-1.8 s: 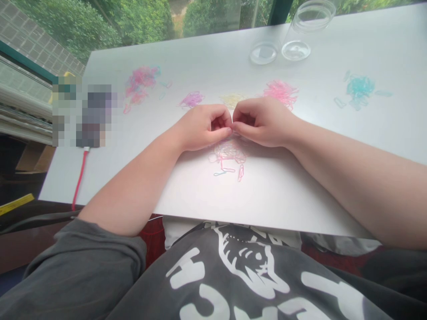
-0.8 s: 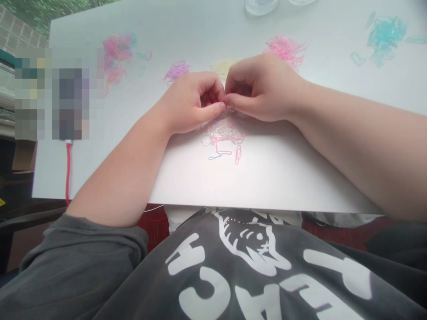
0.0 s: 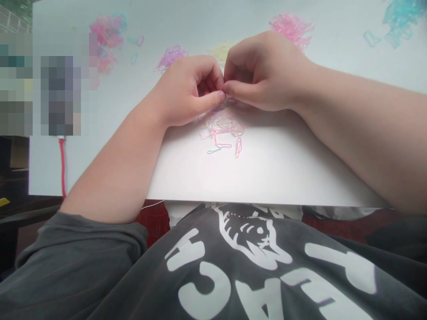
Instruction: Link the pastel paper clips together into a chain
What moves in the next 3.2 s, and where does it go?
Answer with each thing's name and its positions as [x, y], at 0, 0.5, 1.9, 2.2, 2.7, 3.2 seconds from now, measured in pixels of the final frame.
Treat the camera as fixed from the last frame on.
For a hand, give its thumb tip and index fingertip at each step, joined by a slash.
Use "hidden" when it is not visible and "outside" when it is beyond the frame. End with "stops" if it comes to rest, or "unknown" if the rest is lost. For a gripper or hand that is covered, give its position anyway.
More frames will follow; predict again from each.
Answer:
right hand: [231, 88]/[233, 90] [232, 88]/[235, 89] [234, 87]/[232, 87] [233, 87]/[227, 85] [233, 86]/[225, 81] [233, 85]/[226, 81]

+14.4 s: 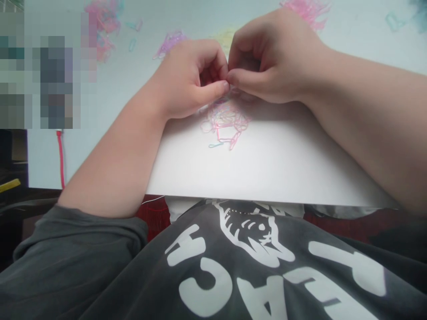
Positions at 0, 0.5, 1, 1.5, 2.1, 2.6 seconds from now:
right hand: [236, 78]/[240, 80] [236, 78]/[239, 82] [234, 79]/[239, 82] [232, 83]/[240, 83] [232, 83]/[238, 83] [228, 85]/[239, 83]

